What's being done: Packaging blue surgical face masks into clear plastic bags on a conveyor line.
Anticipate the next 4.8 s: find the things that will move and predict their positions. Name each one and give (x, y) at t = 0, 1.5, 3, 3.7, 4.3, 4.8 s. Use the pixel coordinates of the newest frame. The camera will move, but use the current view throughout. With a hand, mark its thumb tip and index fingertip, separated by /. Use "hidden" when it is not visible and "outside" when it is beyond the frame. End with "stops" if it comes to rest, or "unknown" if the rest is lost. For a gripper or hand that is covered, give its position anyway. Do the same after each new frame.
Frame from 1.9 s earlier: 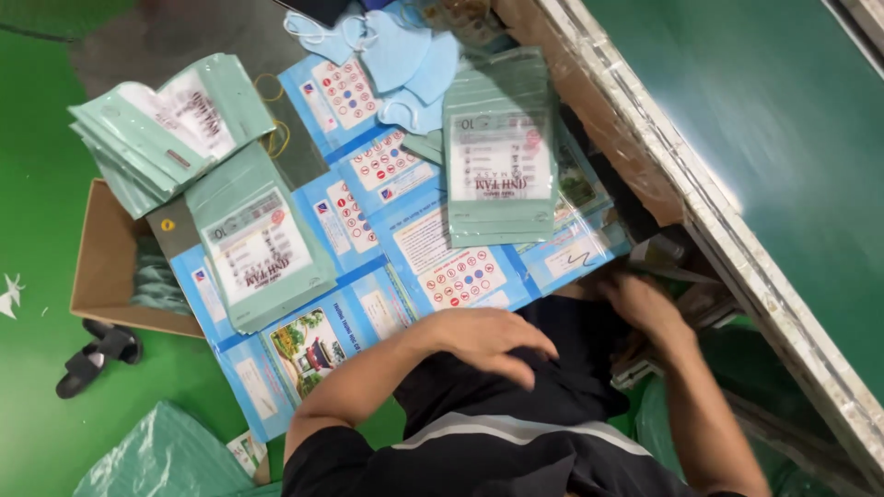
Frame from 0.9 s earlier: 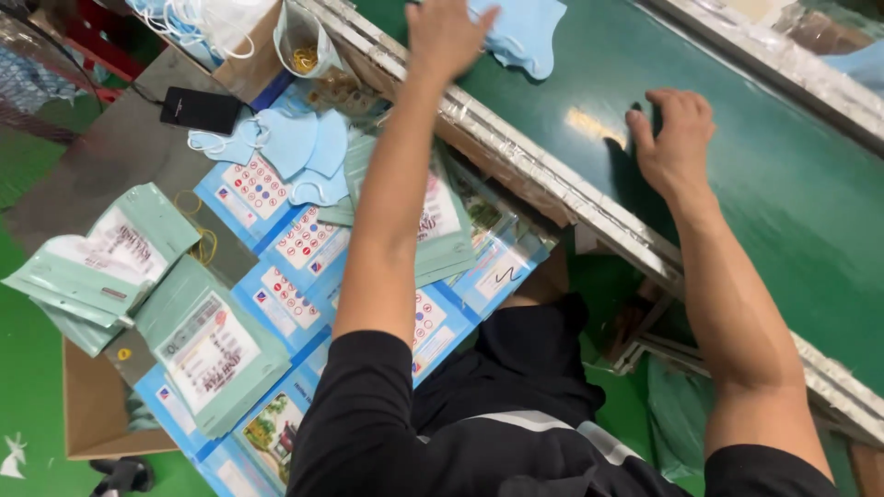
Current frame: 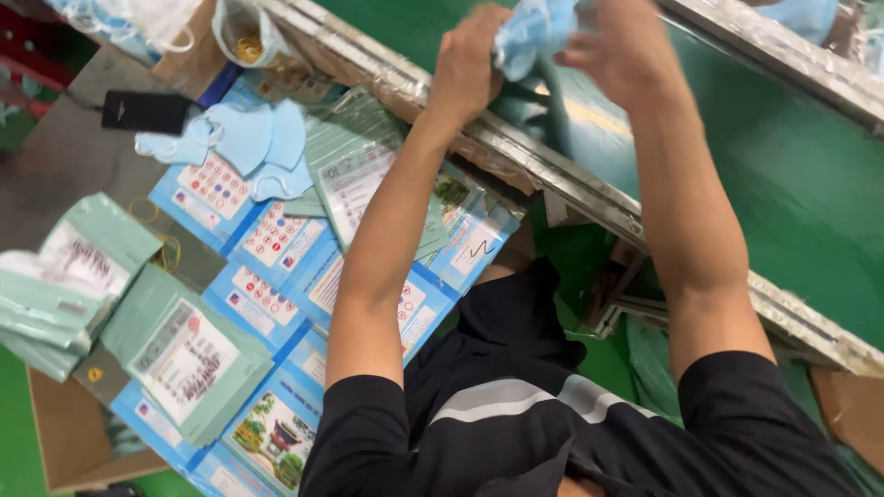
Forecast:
stack of blue face masks: (533, 33) (279, 252) (346, 282) (376, 300) (392, 291) (418, 225)
green-edged clear plastic bag: (370, 196) (370, 196) (383, 210) (339, 234) (396, 198) (419, 207)
left hand: (506, 63)/(513, 12) (267, 274)/(255, 260) (332, 309)/(319, 281) (351, 289)/(345, 276) (363, 289)/(348, 274) (347, 280)/(367, 261)
right hand: outside (380, 339)/(363, 312) (398, 246)/(392, 244) (355, 280)/(347, 278) (393, 273)/(394, 242) (404, 280)/(405, 250)

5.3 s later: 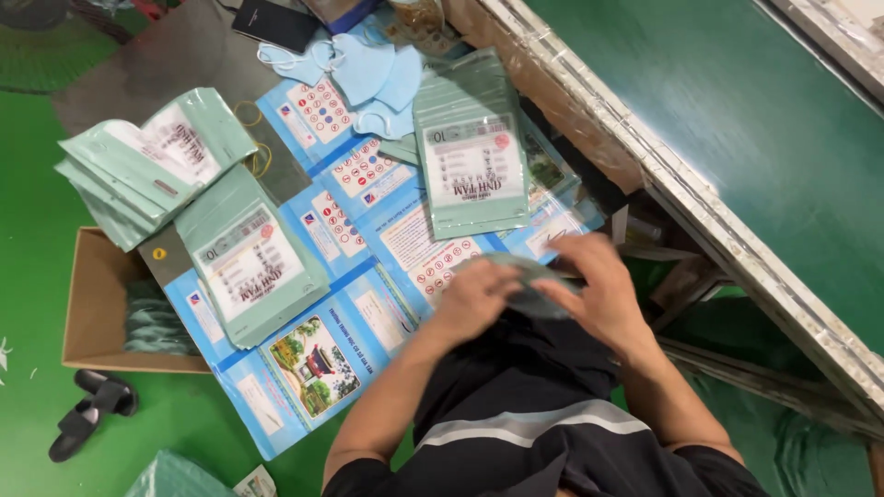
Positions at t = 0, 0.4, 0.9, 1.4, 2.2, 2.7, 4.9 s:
green-edged clear plastic bag: (532, 283) (536, 290) (540, 296) (551, 296) (581, 294) (607, 279) hidden
left hand: (510, 280)/(508, 265) (528, 298)/(526, 278) (531, 297)/(525, 287) (533, 286)/(534, 282) (530, 288)/(543, 278) (537, 320)/(533, 296) outside
right hand: (537, 278)/(552, 248) (549, 288)/(548, 277) (551, 295)/(548, 286) (569, 286)/(570, 278) (630, 282)/(635, 273) (680, 273)/(681, 256) (698, 156)/(712, 134)

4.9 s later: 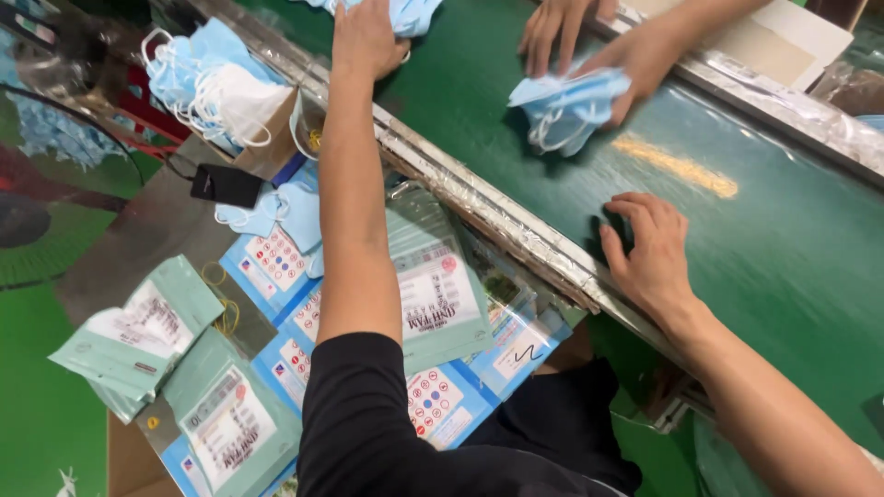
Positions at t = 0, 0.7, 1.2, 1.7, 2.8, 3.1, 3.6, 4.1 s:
stack of blue face masks: (394, 14) (647, 199) (678, 198) (673, 191) (312, 487) outside (305, 488) (328, 442)
left hand: (413, 47)/outside (621, 263)/(649, 156) (621, 159)/(626, 139) outside (409, 448)/(338, 413) (402, 433)/(339, 408) (395, 432)/(348, 408) (355, 451)/(325, 415)
right hand: (605, 230)/(612, 207) (690, 146)/(674, 141) (656, 170)/(655, 136) (662, 177)/(665, 126) (419, 459)/(386, 378) (417, 455)/(380, 382) (398, 452)/(365, 385) (400, 403)/(399, 375)

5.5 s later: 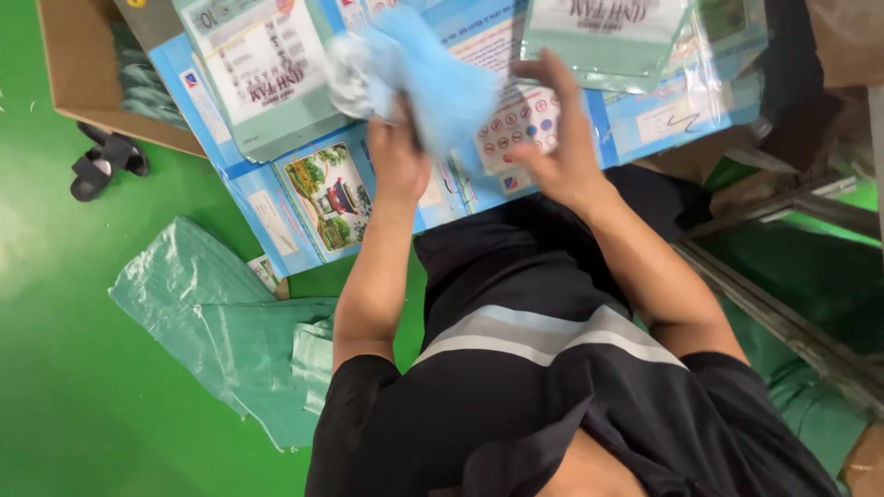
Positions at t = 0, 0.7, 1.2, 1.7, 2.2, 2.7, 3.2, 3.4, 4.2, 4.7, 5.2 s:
stack of blue face masks: (421, 80) (424, 74) (425, 65) (416, 89) (432, 43) (422, 78) (501, 125) (539, 62) (518, 111) (485, 32) outside
green-edged clear plastic bag: (605, 28) (605, 28) (605, 28) (605, 28) (605, 28) (605, 28) (605, 28) (605, 28) (605, 28) (605, 28) outside
single blue face mask: hidden hidden hidden outside (448, 31) outside stops
left hand: (403, 99)/(412, 75) (415, 100)/(428, 78) (410, 95)/(422, 73) (405, 102)/(419, 77) (438, 51)/(430, 36) (409, 77)/(397, 73) (478, 100)/(469, 46) (519, 74)/(513, 13) (477, 133)/(473, 92) (475, 55)/(466, 31) outside
right hand: (503, 155)/(547, 53) (505, 126)/(515, 83) unknown

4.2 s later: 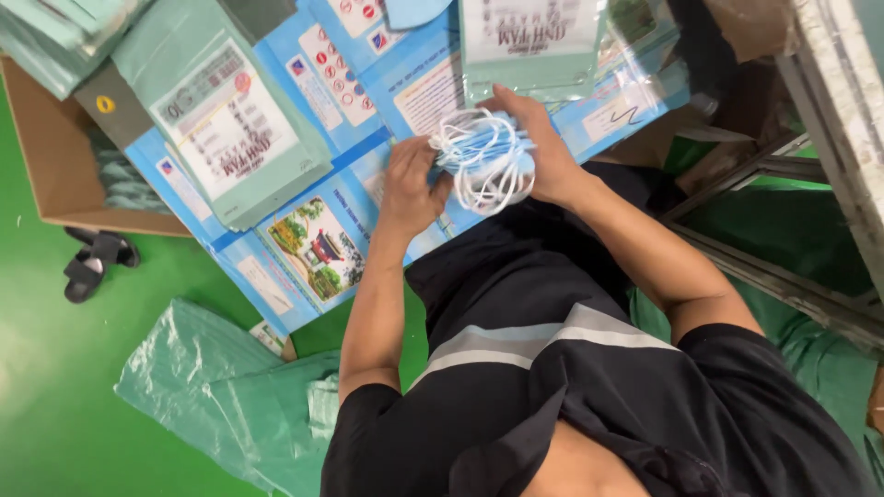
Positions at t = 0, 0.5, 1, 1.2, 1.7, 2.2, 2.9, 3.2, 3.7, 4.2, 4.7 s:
stack of blue face masks: (483, 155) (441, 92) outside (489, 39) (567, 117) (562, 153) (630, 34) (586, 67) hidden hidden hidden
green-edged clear plastic bag: (532, 30) (532, 30) outside outside outside (639, 10) (638, 14) (574, 66) (633, 161) (610, 180) (637, 175)
left hand: (451, 179)/(438, 144) (432, 114)/(419, 94) outside (442, 42)/(455, 12) (525, 94)/(520, 84) (509, 97)/(494, 66) (491, 74)/(523, 57) (484, 75)/(496, 61) (590, 153)/(579, 98) (573, 168)/(580, 156) (586, 156)/(593, 150)
right hand: (478, 174)/(485, 115) (514, 118)/(528, 61) (569, 84)/(577, 69) (577, 76)/(585, 68) (605, 33)/(615, 34) (610, 83)/(651, 18) (555, 109)/(560, 80) (548, 185)/(546, 170) (624, 143)/(630, 124) (602, 162)/(609, 150) (634, 151)/(650, 144)

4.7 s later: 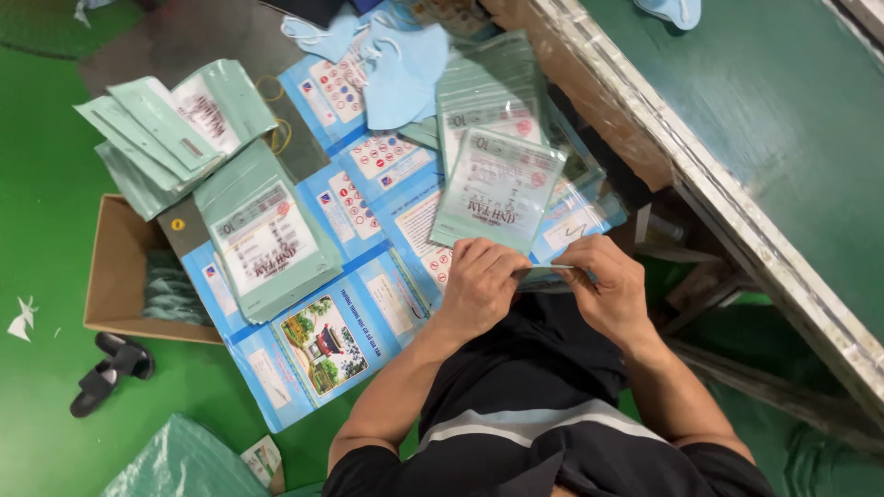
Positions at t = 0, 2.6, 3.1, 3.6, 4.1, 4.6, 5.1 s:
green-edged clear plastic bag: (544, 276) hidden hidden (753, 350) hidden hidden hidden
green-edged clear plastic bag: (497, 191) (497, 191) (497, 191) (497, 191) (497, 191) (463, 231) (489, 224)
stack of blue face masks: (671, 10) hidden hidden hidden (403, 268) (390, 255) (405, 270)
left hand: (523, 270)/(525, 265) (466, 416)/(499, 396) (659, 471)/(695, 469) (597, 330)/(628, 330) (389, 283)/(377, 271) (393, 277)/(373, 268) (419, 300)/(365, 262)

